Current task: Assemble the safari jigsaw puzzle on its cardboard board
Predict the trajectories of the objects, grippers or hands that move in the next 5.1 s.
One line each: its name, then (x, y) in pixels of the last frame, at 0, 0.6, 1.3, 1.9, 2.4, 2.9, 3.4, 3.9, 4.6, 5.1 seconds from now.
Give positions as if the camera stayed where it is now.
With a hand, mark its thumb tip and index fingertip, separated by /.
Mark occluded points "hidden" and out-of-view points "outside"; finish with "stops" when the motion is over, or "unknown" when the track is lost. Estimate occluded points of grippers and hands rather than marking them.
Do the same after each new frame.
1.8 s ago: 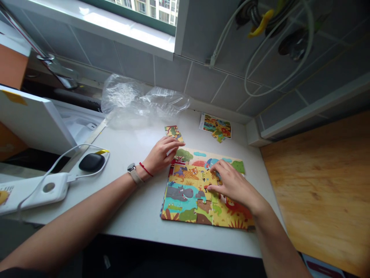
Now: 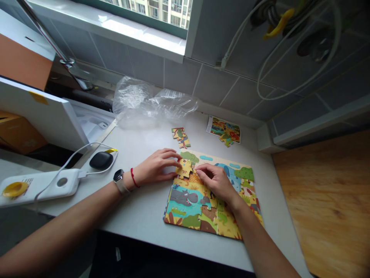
yellow puzzle piece with grass tuft: (185, 168) (183, 166) (183, 166) (184, 165) (185, 164) (185, 164) (183, 162) (186, 174) (186, 177) (186, 178)
left hand: (177, 174)/(181, 169) (175, 166)/(176, 162) (176, 164)/(175, 164) (174, 164)/(176, 163) (174, 163)/(176, 163) (175, 164)/(176, 164) (173, 159)/(180, 155) (181, 163)/(187, 164) (182, 168)/(185, 168) (181, 170)/(184, 168)
right hand: (197, 171)/(194, 172) (198, 169)/(195, 171) (199, 169)/(195, 172) (199, 169)/(195, 171) (199, 169)/(195, 171) (198, 169)/(194, 171) (199, 169)/(195, 172) (199, 169)/(195, 172) (195, 178)/(190, 166) (195, 179)/(189, 171)

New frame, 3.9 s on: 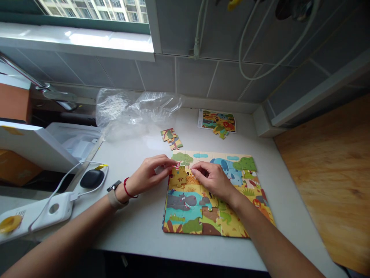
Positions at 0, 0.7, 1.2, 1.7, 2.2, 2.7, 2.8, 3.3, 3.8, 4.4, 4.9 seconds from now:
yellow puzzle piece with grass tuft: (179, 177) (180, 180) (180, 181) (183, 182) (183, 182) (180, 171) (180, 171) (182, 172) (229, 142) (234, 198) (229, 196)
left hand: (172, 167)/(178, 166) (173, 172)/(177, 171) (173, 174)/(176, 171) (174, 178)/(178, 174) (176, 185)/(181, 172) (173, 176)/(176, 168) (171, 173)/(176, 167) (173, 173)/(178, 165) (168, 171)/(175, 162) (169, 173)/(177, 168) (169, 173)/(176, 170)
right hand: (193, 170)/(190, 173) (190, 179)/(184, 167) (190, 180)/(183, 173) (192, 178)/(188, 179) (192, 176)/(183, 172) (192, 172)/(186, 170) (192, 172)/(186, 170) (190, 176)/(189, 172) (233, 152)/(240, 146) (237, 203)/(249, 204) (232, 204)/(244, 213)

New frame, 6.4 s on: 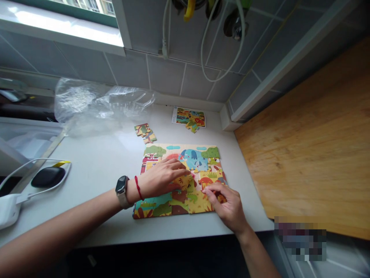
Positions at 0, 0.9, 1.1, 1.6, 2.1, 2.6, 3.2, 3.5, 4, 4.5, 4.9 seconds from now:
yellow puzzle piece with grass tuft: (185, 182) (205, 174) (218, 165) (218, 161) (217, 163) (223, 155) (221, 162) (220, 160) (219, 162) (216, 164) (216, 164)
left hand: (181, 186)/(190, 174) (204, 171)/(202, 170) (207, 169)/(208, 167) (206, 168)/(207, 166) (205, 168)/(208, 169) (205, 169)/(210, 168) (204, 170)/(208, 169) (204, 170)/(207, 169) (204, 169)/(207, 169) (204, 170)/(210, 167) (204, 169)/(209, 167)
right hand: (207, 192)/(206, 193) (209, 180)/(209, 178) (223, 162)/(224, 159) (223, 156)/(219, 153) (222, 156)/(219, 153) (226, 156)/(227, 151) (225, 158)/(227, 159) (225, 159)/(225, 149) (222, 162)/(220, 153) (220, 163)/(217, 153) (218, 165)/(216, 154)

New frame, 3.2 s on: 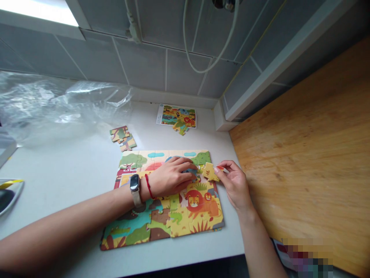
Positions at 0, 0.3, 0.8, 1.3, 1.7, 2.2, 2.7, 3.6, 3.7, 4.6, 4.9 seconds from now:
yellow puzzle piece with grass tuft: (210, 172) (210, 169) (209, 171) (206, 173) (206, 172) (206, 173) (211, 167) (217, 165) stops
left hand: (191, 181)/(196, 179) (191, 182)/(195, 180) (190, 181)/(194, 180) (190, 181)/(198, 178) (191, 181)/(198, 177) (191, 181)/(198, 177) (192, 181)/(197, 175) (192, 181)/(196, 177) (192, 181)/(196, 177) (184, 156)/(190, 156) (173, 156)/(180, 150)
right hand: (215, 168)/(219, 167) (215, 168)/(217, 155) (212, 171)/(210, 160) (210, 172)/(207, 159) (208, 174)/(206, 160) (210, 172)/(208, 163) (216, 166)/(218, 162) (217, 167)/(222, 151) (220, 166)/(225, 151) (221, 165)/(226, 157) (220, 166)/(224, 157)

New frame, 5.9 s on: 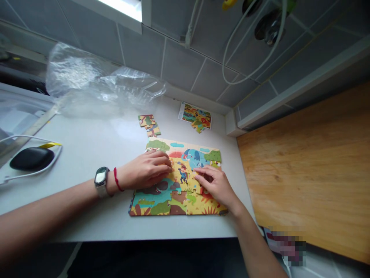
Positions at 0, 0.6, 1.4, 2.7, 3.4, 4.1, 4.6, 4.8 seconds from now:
puzzle piece with tree branch and green leaves: (146, 120) (146, 120) (146, 120) (142, 121) (163, 131) (189, 153) (190, 160) (188, 163)
left hand: (167, 174)/(173, 174) (168, 175)/(173, 177) (149, 138)/(151, 128) (141, 126)/(138, 122) (154, 133)/(154, 136) (188, 156)/(191, 151) (185, 160)/(188, 147) (182, 163)/(186, 151)
right hand: (195, 176)/(192, 170) (188, 209)/(194, 180) (214, 171)/(209, 164) (219, 145)/(212, 145) (220, 146)/(212, 145) (214, 153)/(207, 152) (196, 164)/(193, 159) (195, 167)/(194, 160)

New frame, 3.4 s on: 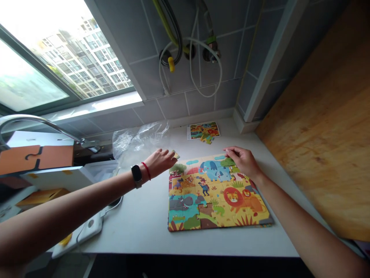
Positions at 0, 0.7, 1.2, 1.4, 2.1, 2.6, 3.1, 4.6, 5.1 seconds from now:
puzzle piece with tree branch and green leaves: (175, 156) (197, 166) (201, 171) (199, 174) (199, 174) (199, 175) (198, 177) (196, 177) (197, 170)
left hand: (169, 160)/(171, 162) (196, 169)/(199, 164) (194, 173)/(196, 161) (194, 177)/(197, 165) (193, 176)/(197, 167) (191, 176)/(196, 170) (191, 176)/(195, 172) (189, 175)/(195, 168) (193, 180)/(195, 166)
right hand: (225, 149)/(223, 151) (219, 159)/(216, 160) (207, 174)/(205, 170) (208, 177)/(205, 171) (210, 175)/(205, 170) (210, 175)/(205, 170) (210, 177)/(205, 172) (207, 180)/(206, 176) (209, 174)/(209, 171)

